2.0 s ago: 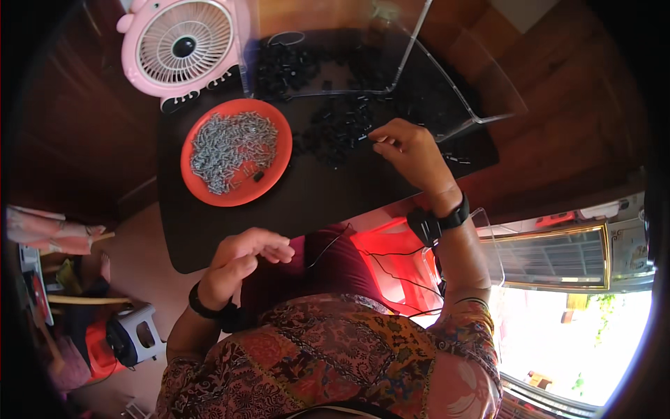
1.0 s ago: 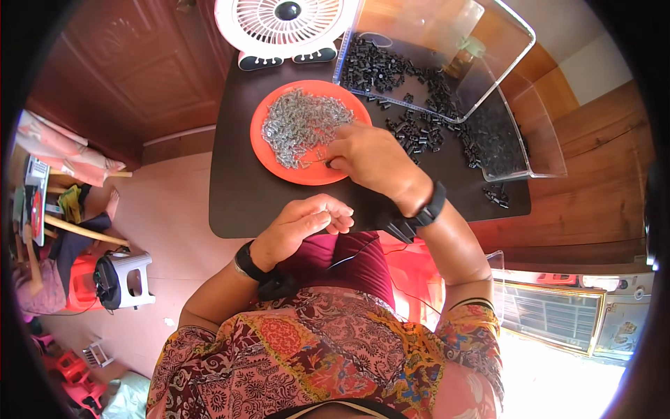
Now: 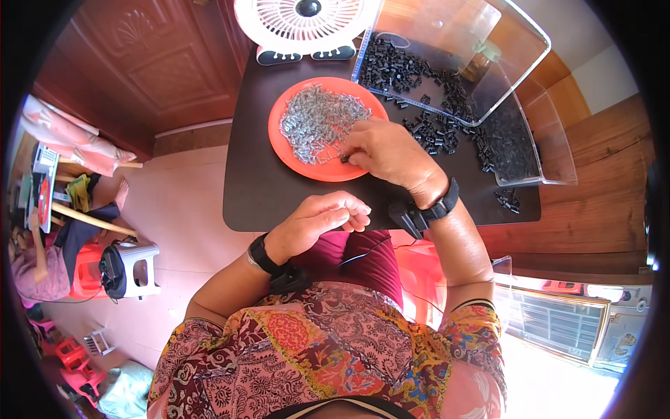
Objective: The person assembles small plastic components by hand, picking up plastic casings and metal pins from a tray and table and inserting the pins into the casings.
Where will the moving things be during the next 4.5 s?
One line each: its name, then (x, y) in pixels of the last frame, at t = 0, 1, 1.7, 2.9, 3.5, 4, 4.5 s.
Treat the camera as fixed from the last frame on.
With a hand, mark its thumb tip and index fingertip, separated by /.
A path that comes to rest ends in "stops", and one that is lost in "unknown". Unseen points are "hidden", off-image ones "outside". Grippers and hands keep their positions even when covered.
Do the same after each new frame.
black plastic casing: (344, 159) hidden (355, 205) (335, 200) (321, 194) stops
left hand: (346, 211)/(363, 212) (317, 206)/(338, 199) (339, 195)/(348, 206) (325, 195)/(333, 203) (313, 192)/(323, 200) (306, 195)/(317, 203) (307, 194)/(317, 202)
right hand: (356, 155)/(351, 153) (334, 156)/(333, 146) (365, 200)/(360, 194) (346, 207)/(344, 192) (352, 158)/(350, 154) (411, 141)/(411, 135) (431, 138)/(429, 135)

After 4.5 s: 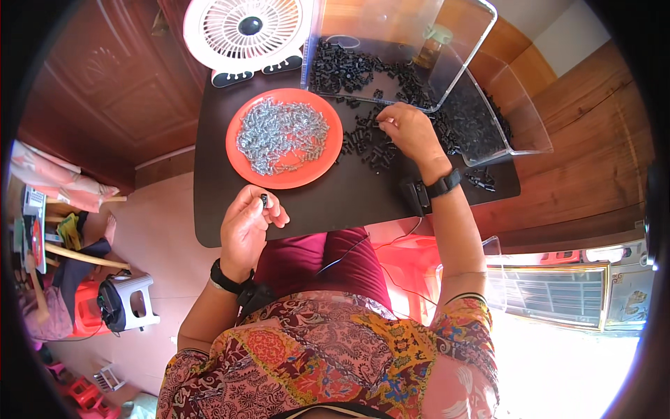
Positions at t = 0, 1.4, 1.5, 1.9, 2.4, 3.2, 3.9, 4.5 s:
black plastic casing: (265, 199) (210, 192) (205, 194) (261, 203) (296, 201) (290, 199) (286, 202) (289, 206)
black plastic insert: hidden hidden hidden (356, 150) (305, 196) (293, 189) (289, 193) (289, 196)
left hand: (255, 198)/(267, 206) (204, 190)/(213, 194) (199, 194)/(207, 197) (250, 199)/(266, 208) (283, 196)/(295, 210) (276, 199)/(293, 210) (274, 200)/(291, 211) (276, 201)/(290, 216)
right hand: (384, 125)/(382, 123) (394, 143)/(394, 140) (397, 141)/(396, 137) (370, 156)/(365, 148) (322, 195)/(310, 188) (303, 186)/(290, 185) (299, 192)/(286, 188) (297, 196)/(285, 187)

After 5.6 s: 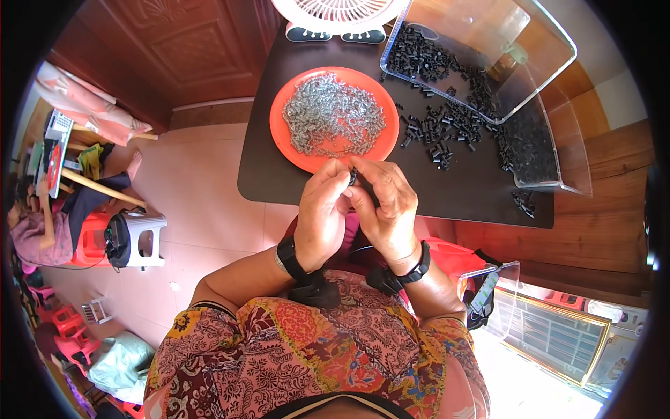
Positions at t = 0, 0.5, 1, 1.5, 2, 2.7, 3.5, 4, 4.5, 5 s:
black plastic casing: (382, 78) (382, 78) (382, 78) (391, 84) (401, 93) (347, 170) (319, 154) (320, 161) stops
left hand: (339, 174)/(354, 180) (318, 173)/(338, 177) (311, 175)/(328, 182) (305, 173)/(320, 182) (309, 172)/(324, 181) (333, 165)/(346, 177) (308, 157)/(320, 153) (314, 159)/(324, 161) stops
right hand: (350, 188)/(357, 161) (470, 125)/(482, 103) (480, 80)/(479, 73) (392, 78)/(388, 77) (404, 102)/(403, 92) (357, 171)/(345, 159) (328, 168)/(332, 156) (322, 172)/(312, 149) stops

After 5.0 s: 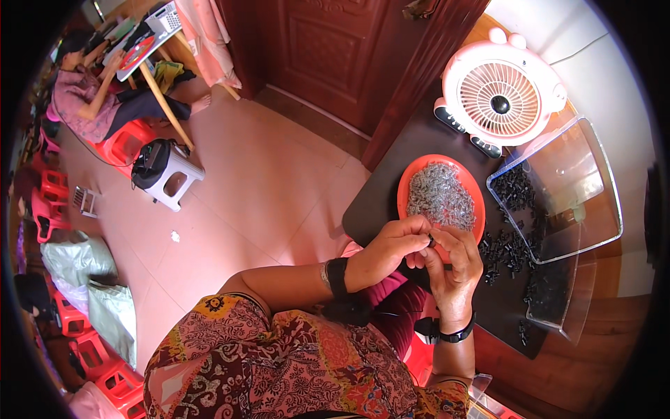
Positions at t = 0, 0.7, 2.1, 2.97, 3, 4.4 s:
black plastic casing: (430, 242) (427, 238) (384, 207) (421, 228) (424, 226) (441, 228)
left hand: (427, 238)/(430, 245) (423, 236)/(428, 242) (378, 204)/(387, 210) (417, 220)/(418, 232) (421, 218)/(420, 232) (440, 223)/(436, 228)
right hand: (423, 248)/(435, 232) (427, 251)/(435, 234) (429, 207)/(431, 203) (455, 205)/(446, 212) (456, 205)/(446, 213) (448, 210)/(442, 225)

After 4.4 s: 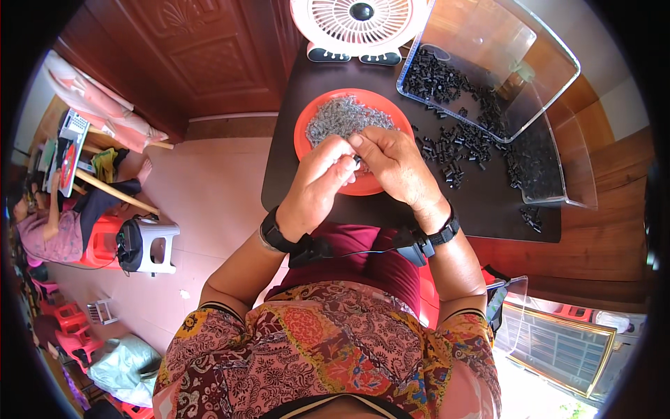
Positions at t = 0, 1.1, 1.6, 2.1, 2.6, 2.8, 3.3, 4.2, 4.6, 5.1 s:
black plastic casing: (357, 161) (351, 133) (353, 139) (355, 147) (347, 157) (352, 161) (338, 168) (372, 176) (367, 179) (367, 183)
black plastic insert: hidden hidden hidden hidden hidden hidden hidden (387, 175) (378, 181) (371, 170)
left hand: (349, 158)/(355, 164) (345, 130)/(353, 136) (345, 136)/(354, 146) (347, 144)/(354, 157) (333, 151)/(354, 152) (340, 153)/(357, 160) (328, 163)/(341, 174) (361, 170)/(374, 181) (357, 174)/(369, 184) (357, 179)/(367, 192)
right hand: (353, 141)/(362, 158) (374, 135)/(371, 127) (370, 138)/(367, 131) (373, 145)/(366, 136) (355, 172)/(351, 148) (380, 175)/(379, 148) (450, 145)/(450, 143) (393, 179)/(388, 167) (381, 191)/(379, 182) (380, 169)/(372, 163)

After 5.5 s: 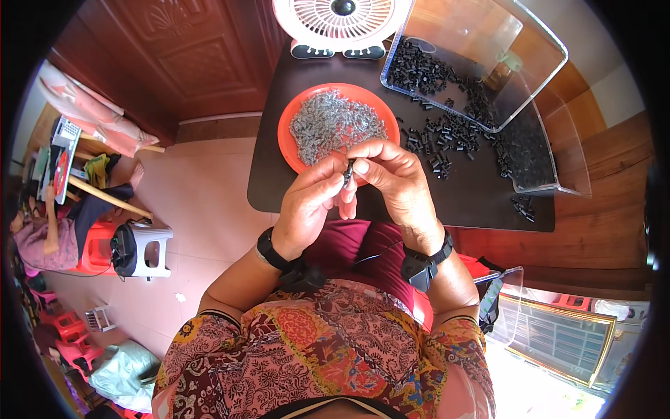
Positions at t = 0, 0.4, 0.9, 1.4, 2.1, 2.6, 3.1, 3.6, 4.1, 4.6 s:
black plastic casing: (347, 177) (349, 180) (348, 178) (349, 175) (354, 191) (354, 186) (360, 187) hidden hidden hidden
black plastic insert: (351, 164) (350, 167) (349, 170) (351, 176) (355, 185) (355, 177) hidden hidden hidden hidden
left hand: (335, 171)/(347, 187) (339, 175)/(353, 184) (335, 175)/(346, 184) (339, 175)/(349, 181) (344, 183)/(354, 194) (342, 183)/(351, 190) (345, 181)/(359, 184) (306, 169)/(325, 175) (316, 173)/(333, 183) (322, 169)/(336, 176)
right hand: (359, 161)/(350, 158) (358, 168)/(356, 169) (350, 194)/(357, 168) (351, 188)/(356, 169) (360, 176)/(358, 178) (351, 201)/(358, 171) (358, 195)/(359, 172) (549, 79)/(554, 69) (469, 135)/(465, 131) (448, 134)/(449, 129)

